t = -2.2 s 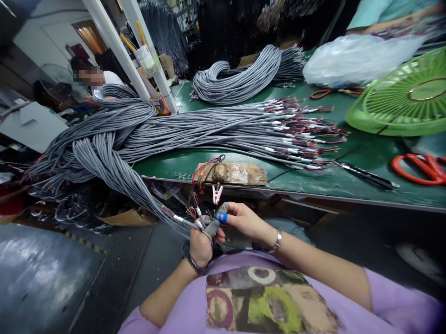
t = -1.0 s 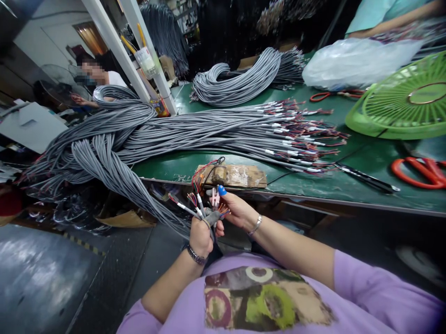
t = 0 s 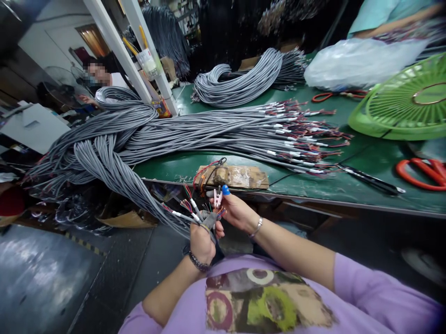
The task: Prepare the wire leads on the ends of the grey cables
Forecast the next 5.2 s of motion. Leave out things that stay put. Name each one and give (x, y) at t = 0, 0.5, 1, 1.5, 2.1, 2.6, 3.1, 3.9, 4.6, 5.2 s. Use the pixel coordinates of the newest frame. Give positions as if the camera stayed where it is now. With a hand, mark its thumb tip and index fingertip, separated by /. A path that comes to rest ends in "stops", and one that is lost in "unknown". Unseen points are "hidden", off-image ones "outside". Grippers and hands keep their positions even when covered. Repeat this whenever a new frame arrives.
left hand: (214, 211)/(214, 218) (216, 213)/(215, 222) (212, 213)/(212, 220) (215, 216)/(214, 224) (213, 210)/(215, 219) (213, 217)/(214, 225) (226, 225)/(226, 234) (215, 220)/(217, 226) (218, 223)/(220, 230) (219, 225)/(222, 230)
right hand: (221, 184)/(214, 198) (225, 183)/(215, 196) (220, 185)/(215, 195) (222, 185)/(215, 194) (220, 190)/(217, 197) (220, 199)/(217, 210) (222, 219)/(224, 223) stops

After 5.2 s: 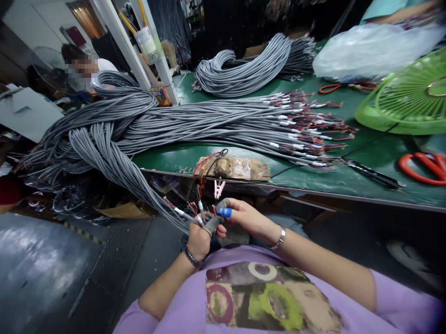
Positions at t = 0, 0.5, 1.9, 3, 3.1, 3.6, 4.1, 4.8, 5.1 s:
left hand: (219, 216)/(221, 221) (215, 212)/(217, 219) (215, 207)/(217, 212) (218, 207)/(219, 213) (217, 206)/(218, 211) (219, 204)/(219, 211) (215, 208)/(217, 213) stops
right hand: (219, 209)/(222, 213) (218, 210)/(222, 213) (225, 180)/(219, 192) (221, 181)/(217, 188) stops

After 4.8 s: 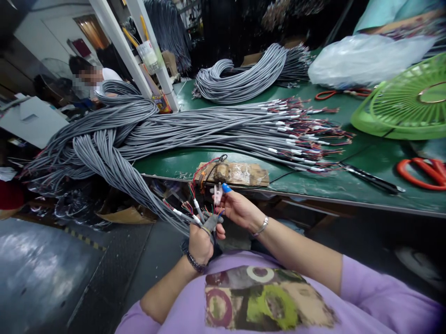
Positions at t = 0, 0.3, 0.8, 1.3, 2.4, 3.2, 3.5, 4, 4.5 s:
left hand: (216, 214)/(219, 219) (215, 212)/(217, 216) (217, 211)/(217, 215) (227, 222)/(226, 229) (213, 214)/(217, 219) (220, 209)/(222, 215) (219, 212)/(221, 218) (217, 211)/(220, 215) (217, 209)/(220, 213)
right hand: (221, 184)/(216, 192) (220, 185)/(215, 191) (222, 184)/(216, 192) (217, 218)/(220, 220) (223, 201)/(225, 207) (220, 187)/(217, 196) (225, 182)/(215, 195) (222, 186)/(218, 195) (221, 181)/(216, 190)

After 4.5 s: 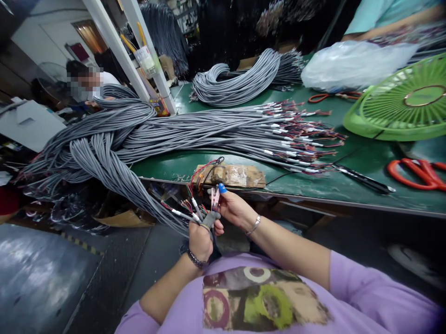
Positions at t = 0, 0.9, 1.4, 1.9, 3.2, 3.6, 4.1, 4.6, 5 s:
left hand: (215, 211)/(218, 216) (212, 218)/(214, 224) (208, 218)/(207, 217) (210, 217)/(209, 217) (214, 215)/(214, 211) (211, 216)/(211, 213) (202, 221)/(202, 218) (209, 226)/(208, 225) (210, 224)/(209, 223)
right hand: (218, 183)/(213, 193) (216, 211)/(221, 215) (222, 198)/(221, 206) (217, 215)/(219, 215) (217, 186)/(215, 197) (228, 185)/(223, 198) (227, 200)/(224, 207) (215, 225)/(212, 219) (213, 221)/(213, 219)

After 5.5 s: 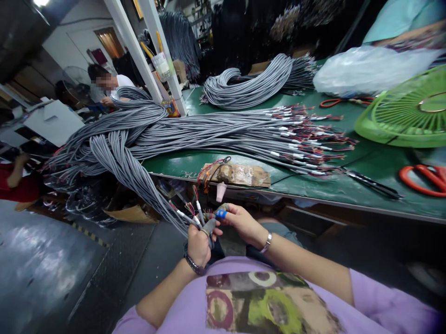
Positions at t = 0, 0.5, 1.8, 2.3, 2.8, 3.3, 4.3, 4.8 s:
left hand: (215, 218)/(213, 218) (218, 221)/(216, 219) (214, 216)/(214, 218) (211, 213)/(212, 212) (217, 206)/(216, 205) (217, 206)/(215, 204) (216, 213)/(216, 211) (218, 214)/(222, 213)
right hand: (217, 213)/(220, 217) (217, 214)/(219, 217) (221, 214)/(218, 208) (228, 192)/(221, 202) (226, 183)/(220, 196) (224, 181)/(219, 193) (230, 187)/(223, 197) (228, 204)/(226, 207)

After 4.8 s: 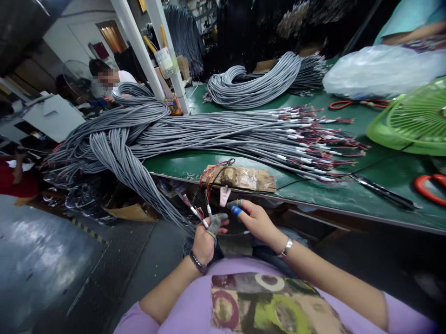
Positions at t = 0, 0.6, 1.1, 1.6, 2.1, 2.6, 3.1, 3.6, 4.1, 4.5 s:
left hand: (221, 219)/(224, 217) (231, 236)/(236, 240) (217, 226)/(220, 220) (221, 225)/(220, 233) (228, 233)/(225, 239) (215, 222)/(217, 229) (220, 224)/(221, 234) (217, 222)/(218, 230) stops
right hand: (231, 209)/(229, 211) (225, 222)/(225, 223) (218, 233)/(224, 225) (219, 233)/(220, 225) (218, 224)/(225, 227) (218, 223)/(226, 226) (214, 220)/(218, 224) (217, 218)/(222, 223) (217, 221)/(222, 225) (234, 197)/(230, 209)

